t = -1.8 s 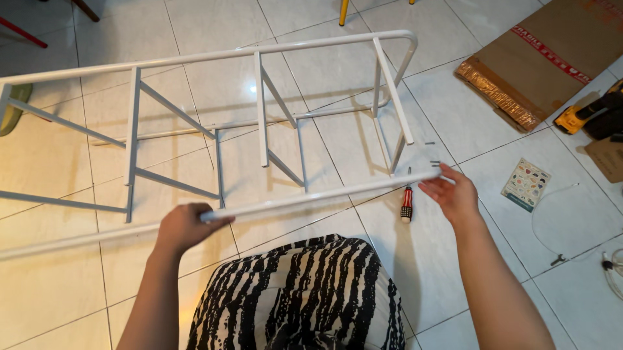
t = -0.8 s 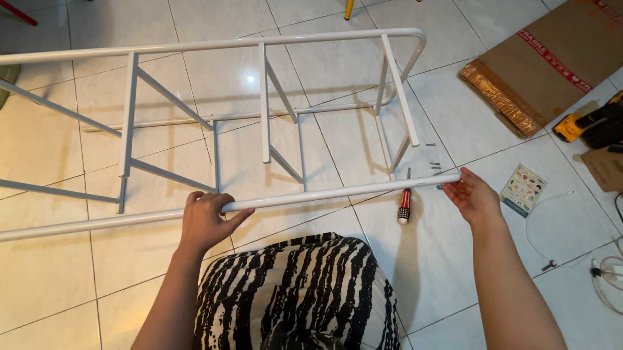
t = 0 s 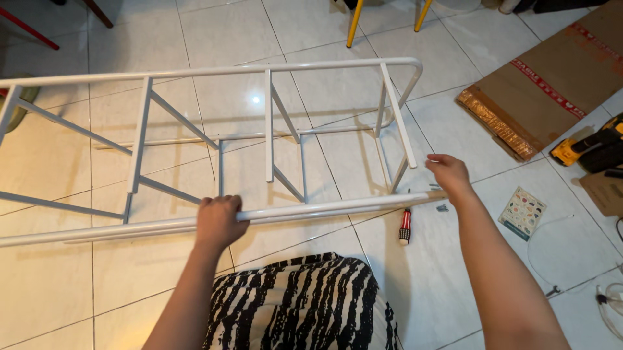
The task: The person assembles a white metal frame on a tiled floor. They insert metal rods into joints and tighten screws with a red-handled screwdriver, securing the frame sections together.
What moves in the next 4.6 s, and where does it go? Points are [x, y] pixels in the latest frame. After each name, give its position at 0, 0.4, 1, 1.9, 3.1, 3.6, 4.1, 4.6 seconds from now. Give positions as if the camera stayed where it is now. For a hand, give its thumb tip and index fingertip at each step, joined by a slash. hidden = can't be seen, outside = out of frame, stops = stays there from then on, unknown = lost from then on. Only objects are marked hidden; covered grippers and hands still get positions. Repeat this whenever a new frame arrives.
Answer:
white U-shaped metal tube: [273, 212] [276, 201] [278, 188] [276, 291] [306, 204] [258, 162] [249, 184] [262, 194]
left hand: [244, 217]/[237, 213] [260, 203]/[251, 179] [258, 192]/[256, 177] [258, 283]/[246, 300] [270, 215]/[260, 203] [210, 182]/[198, 178] [223, 194]/[217, 190] [249, 201]/[244, 202]
right hand: [427, 163]/[428, 157] [413, 156]/[412, 151] [440, 171]/[440, 155] [424, 234]/[426, 244] [570, 301]/[586, 286] [522, 221]/[525, 208] [482, 261]/[483, 242] [446, 245]/[451, 225]

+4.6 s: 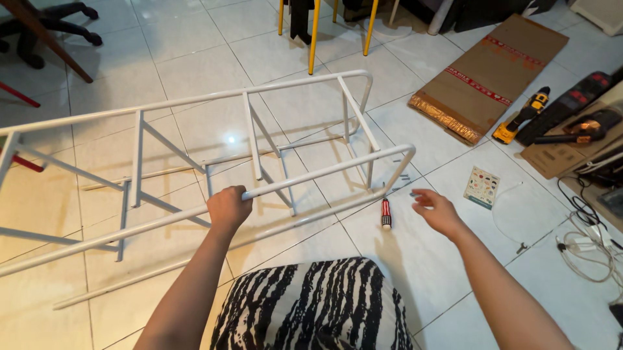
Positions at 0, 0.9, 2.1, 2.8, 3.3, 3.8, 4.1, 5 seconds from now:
white U-shaped metal tube: [258, 191] [263, 192] [202, 208] [198, 200] [198, 196] [224, 221] [365, 177] [383, 134]
left hand: [247, 197]/[243, 200] [247, 198]/[247, 197] [256, 197]/[249, 184] [259, 191]/[251, 186] [261, 183]/[249, 179] [352, 188]/[357, 146] [353, 188]/[360, 153] [364, 145]/[367, 129]
right hand: [413, 206]/[413, 192] [395, 194]/[397, 177] [384, 166]/[389, 158] [385, 167]/[391, 161] [382, 163]/[386, 156] [381, 179]/[374, 160] [399, 171]/[396, 164] [385, 136]/[388, 128]

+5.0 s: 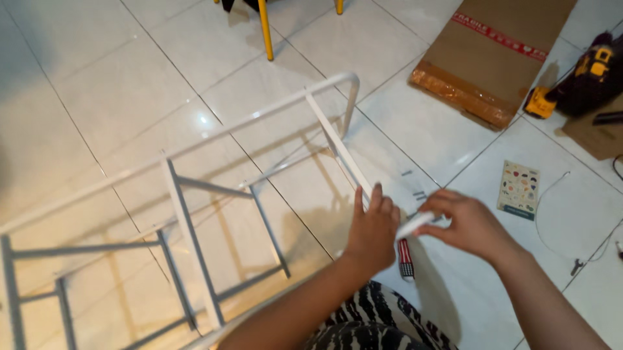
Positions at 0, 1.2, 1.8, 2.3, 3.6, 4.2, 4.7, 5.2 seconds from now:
white U-shaped metal tube: [414, 225] [322, 335] outside outside outside outside outside outside
white metal rack frame with crossbars: [180, 224] [180, 224] [180, 224] [180, 224] [180, 224] [180, 224] [155, 274] [141, 272]
red-handled screwdriver: [404, 253] [404, 253] [435, 260] [476, 275] hidden outside stops
small metal screw: hidden hidden hidden hidden [495, 235] [461, 243] [399, 295] [399, 296]
left hand: [386, 243]/[386, 211] [408, 227]/[413, 202] [418, 287]/[431, 245] [420, 266]/[435, 234] [412, 300]/[421, 255] [388, 318]/[391, 271] [410, 327]/[395, 278] [177, 281]/[165, 275]
right hand: [418, 233]/[419, 213] [462, 259]/[459, 241] [440, 293]/[438, 277] [487, 297]/[484, 289] [491, 242]/[493, 234] [461, 248]/[458, 244] [406, 299]/[402, 289] [407, 297]/[401, 291]

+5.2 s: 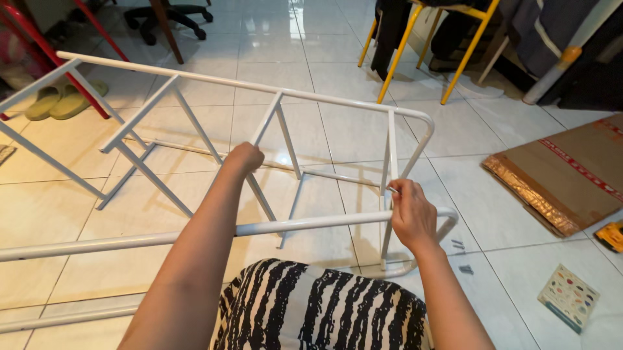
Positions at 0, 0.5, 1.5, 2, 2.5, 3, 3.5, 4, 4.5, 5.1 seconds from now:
white U-shaped metal tube: [248, 229] [248, 229] [232, 252] [253, 247] [255, 247] [254, 247] [252, 249] [257, 244] [259, 242] [267, 235]
white metal rack frame with crossbars: [222, 160] [200, 177] [232, 198] [232, 198] [232, 198] [232, 198] [232, 198] [232, 198] [238, 197] [237, 194]
red-handled screwdriver: [454, 347] [454, 347] [454, 347] [454, 347] [454, 347] [454, 347] [454, 347] [454, 347] [454, 347] [441, 336]
small metal screw: [392, 190] [401, 185] [457, 213] [415, 230] [414, 229] [411, 225] [411, 215] [415, 212] [413, 210] [413, 220]
left hand: [257, 149]/[250, 147] [246, 173]/[239, 151] [371, 231]/[366, 184] [388, 230]/[405, 216] [393, 235]/[405, 216] [397, 236]/[405, 219] [400, 235]/[407, 212] [407, 222]/[412, 194] [400, 230]/[412, 204] [396, 226]/[410, 203]
right hand: [397, 192]/[395, 186] [404, 188]/[401, 183] [457, 220]/[459, 222] [416, 238]/[419, 240] [415, 237]/[419, 238] [414, 230]/[416, 227] [420, 232]/[425, 216] [423, 228]/[422, 211] [419, 225]/[419, 206] outside/[449, 344]

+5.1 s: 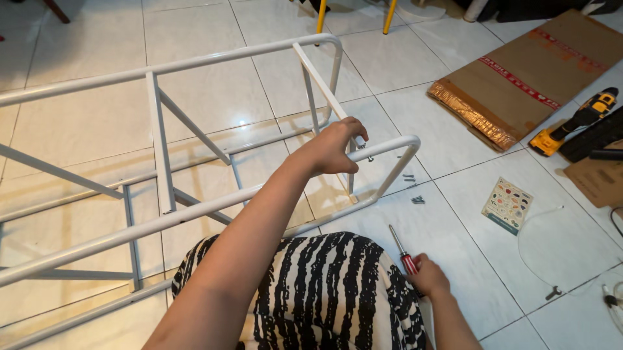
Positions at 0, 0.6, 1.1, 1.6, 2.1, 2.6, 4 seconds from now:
white U-shaped metal tube: [209, 206] [201, 209] [197, 212] [198, 213] [194, 212] [194, 211] [194, 207]
white metal rack frame with crossbars: [163, 167] [157, 174] [154, 174] [154, 175] [150, 175] stops
red-handled screwdriver: [407, 260] [414, 243] [405, 240] [402, 231] [399, 226] [402, 222] [399, 218]
right hand: [404, 277]/[415, 263] [412, 259]/[421, 235] [409, 246]/[417, 225] [411, 238]/[414, 218] [430, 228]/[411, 220] [424, 235]/[434, 226] [447, 227]/[448, 223]

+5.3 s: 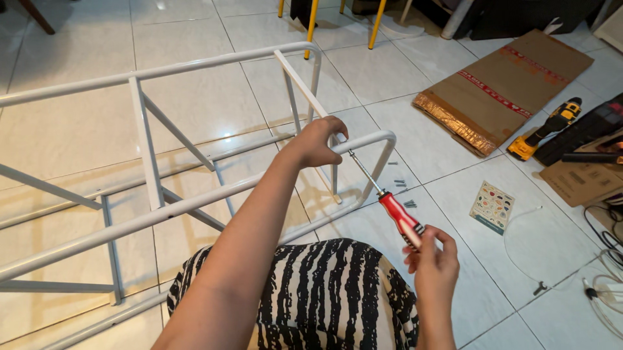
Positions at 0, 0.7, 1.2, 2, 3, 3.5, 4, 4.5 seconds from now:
white U-shaped metal tube: [195, 202] [194, 203] [192, 204] [184, 205] [184, 204] [189, 203] [188, 204] [180, 208]
right hand: [428, 231]/[425, 230] [441, 226]/[424, 229] [409, 240]/[424, 228] [406, 238]/[423, 224] [434, 221]/[419, 226] [419, 230]/[432, 222] [406, 231]/[418, 222] [415, 236]/[434, 221]

